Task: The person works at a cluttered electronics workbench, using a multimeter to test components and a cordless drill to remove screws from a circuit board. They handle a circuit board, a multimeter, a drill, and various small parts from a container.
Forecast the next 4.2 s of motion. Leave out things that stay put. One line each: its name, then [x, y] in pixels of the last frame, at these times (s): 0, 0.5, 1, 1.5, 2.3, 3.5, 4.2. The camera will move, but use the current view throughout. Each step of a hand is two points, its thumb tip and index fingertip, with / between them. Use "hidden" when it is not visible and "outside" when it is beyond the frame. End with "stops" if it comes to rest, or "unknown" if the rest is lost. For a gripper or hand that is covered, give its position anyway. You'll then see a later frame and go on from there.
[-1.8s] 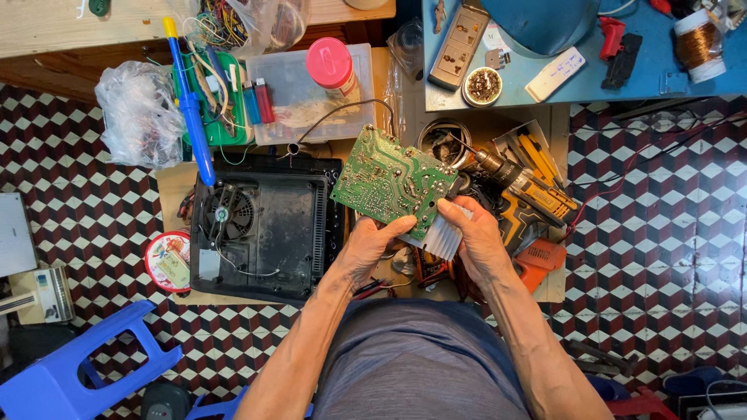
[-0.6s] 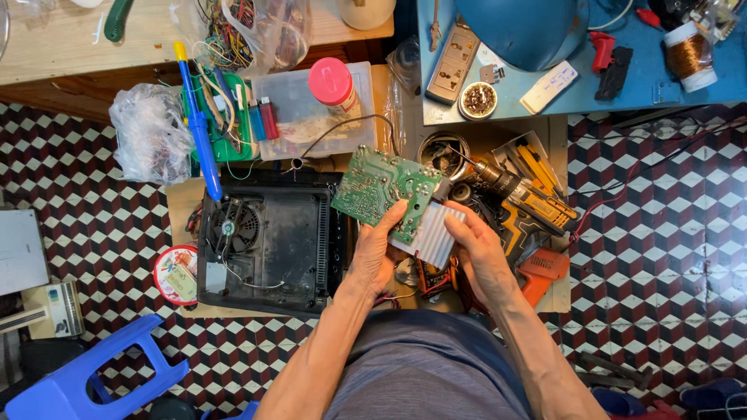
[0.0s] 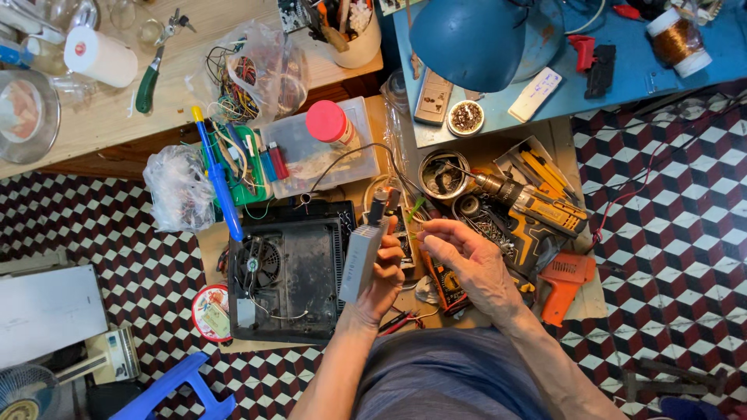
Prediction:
green circuit board with heatsink: [371, 239] [351, 266] [374, 219] [373, 221] [369, 214] [376, 215] [373, 226]
yellow and black cordless drill: [540, 215] [540, 215] [529, 213] [574, 249] [495, 273] [463, 257] [467, 282]
left hand: [364, 236]/[394, 220] [366, 248]/[385, 232] [388, 231]/[396, 221] [384, 227]/[384, 212] [383, 221]/[384, 217] [391, 225]/[391, 222] [387, 234]/[389, 230]
right hand: [434, 243]/[424, 227] [453, 255]/[446, 238] [510, 237]/[517, 234] [534, 270]/[543, 258] [475, 309]/[480, 271] [447, 293]/[447, 261] [465, 301]/[451, 242]

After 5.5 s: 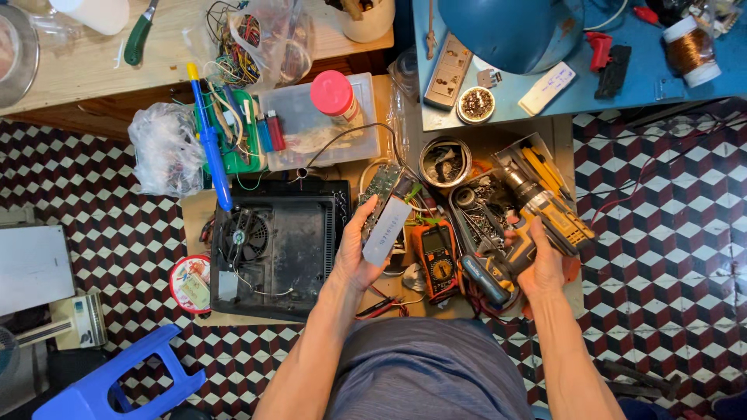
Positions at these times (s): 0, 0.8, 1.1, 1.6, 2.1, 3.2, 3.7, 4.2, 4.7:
green circuit board with heatsink: [383, 212] [388, 198] [359, 209] [352, 231] [309, 251] stops
yellow and black cordless drill: [544, 222] [520, 224] [516, 219] [561, 249] [601, 307] [605, 362] [596, 372] [584, 372] [584, 364]
left hand: [373, 196]/[390, 197] [402, 212]/[408, 204] [374, 222]/[383, 213] [363, 242]/[362, 227] [316, 255]/[320, 248] [477, 261]/[486, 241] [509, 206]/[510, 192] [486, 257]/[483, 234] [486, 232]/[484, 223]
right hand: [535, 220]/[527, 212] [516, 239]/[538, 242] [494, 238]/[497, 240] [546, 253]/[531, 244] [591, 302]/[575, 302] [582, 349]/[571, 353] [576, 362]/[566, 363] [560, 362]/[558, 361] [557, 354]/[558, 356]

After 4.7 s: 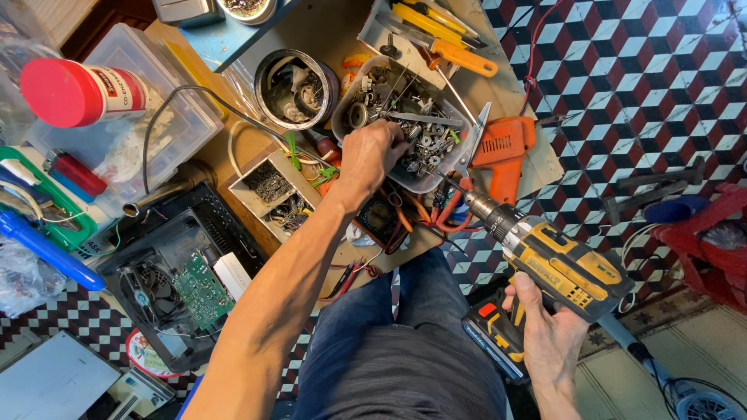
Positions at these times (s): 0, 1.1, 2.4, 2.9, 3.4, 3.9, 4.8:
yellow and black cordless drill: [558, 273] [559, 275] [550, 273] [567, 274] [578, 271] [562, 271] [568, 267]
left hand: [404, 148]/[397, 138] [416, 158]/[418, 158] [363, 155]/[376, 151] [398, 170]/[399, 171] [398, 227]/[397, 214] [397, 226]/[391, 227] [396, 167]/[403, 158]
right hand: [521, 278]/[528, 271] [521, 280]/[528, 273] [521, 279]/[528, 257] [543, 277]/[543, 260] [547, 277]/[555, 267] [529, 278]/[529, 270] [538, 273]/[532, 269]

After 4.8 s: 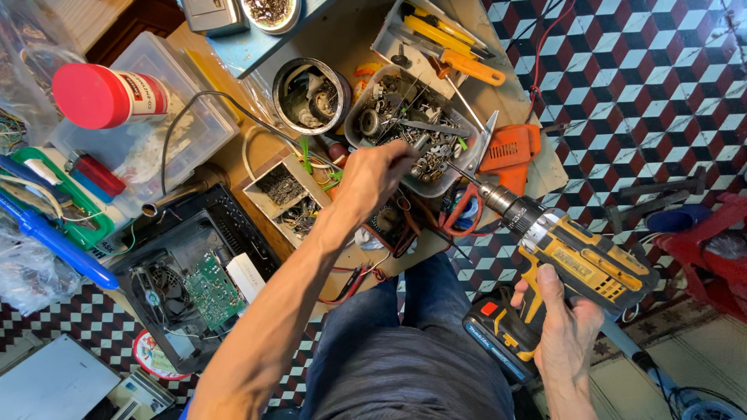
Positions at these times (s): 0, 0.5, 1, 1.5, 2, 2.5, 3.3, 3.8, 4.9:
yellow and black cordless drill: [577, 264] [580, 263] [563, 265] [524, 227] [568, 259] [568, 259] [539, 239] [532, 223] [515, 228]
left hand: [405, 165]/[411, 157] [401, 150]/[411, 155] [396, 212]/[400, 210] [416, 229]/[419, 226] [417, 175]/[420, 170] [399, 146]/[401, 143] [406, 223]/[407, 221] [404, 232]/[406, 231] [410, 231]/[413, 228]
right hand: [546, 270]/[540, 266] [551, 271]/[546, 263] [529, 272]/[534, 265] [494, 240]/[503, 239] [528, 264]/[541, 252] [530, 270]/[557, 251] [502, 255]/[511, 250] [501, 239]/[512, 235] [488, 244]/[495, 239]

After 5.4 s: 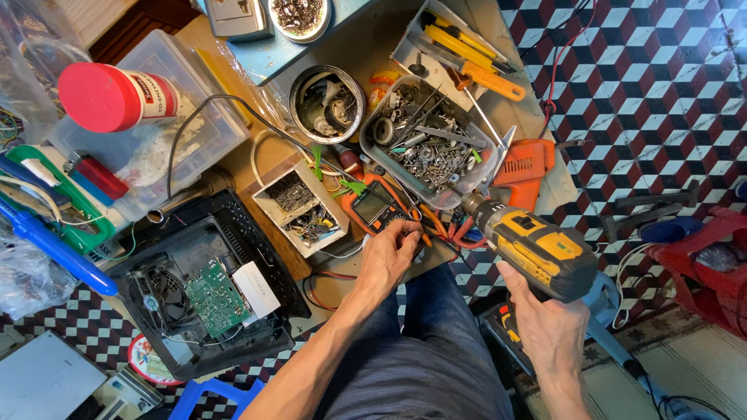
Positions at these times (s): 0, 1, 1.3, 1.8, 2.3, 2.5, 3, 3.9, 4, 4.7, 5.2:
yellow and black cordless drill: [535, 253] [587, 280] [585, 276] [578, 260] [582, 260] stops
left hand: [415, 234]/[416, 227] [443, 164]/[451, 156] [418, 166]/[411, 171] [425, 187]/[416, 192] [434, 175]/[436, 167] [433, 187]/[426, 193] [442, 163]/[441, 158] [429, 184]/[431, 166] [437, 179]/[441, 160] [435, 174]/[433, 174] [438, 170]/[433, 155]
right hand: [505, 270]/[518, 266] [548, 281]/[556, 276] [546, 280]/[555, 274] [536, 269]/[542, 262] [541, 267]/[546, 263] stops

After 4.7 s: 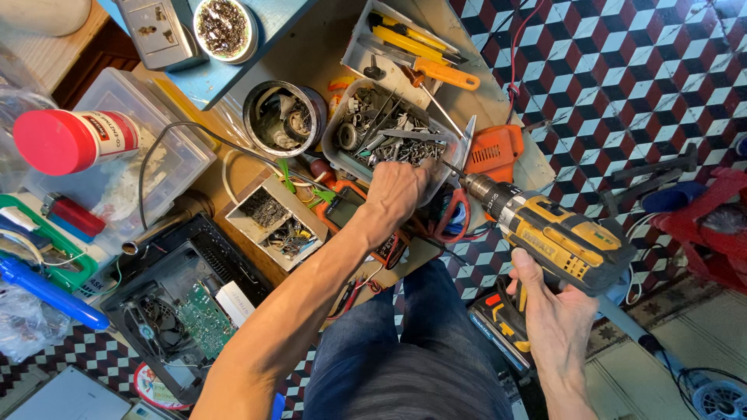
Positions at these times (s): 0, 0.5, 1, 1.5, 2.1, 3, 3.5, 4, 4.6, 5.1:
left hand: [413, 173]/[411, 173] [415, 169]/[408, 154] [397, 149]/[397, 144] [396, 172]/[398, 159] [399, 187]/[404, 163] [417, 162]/[410, 132] [406, 176]/[406, 168] [415, 185]/[419, 173] [418, 175]/[416, 169] [425, 149]/[411, 156]

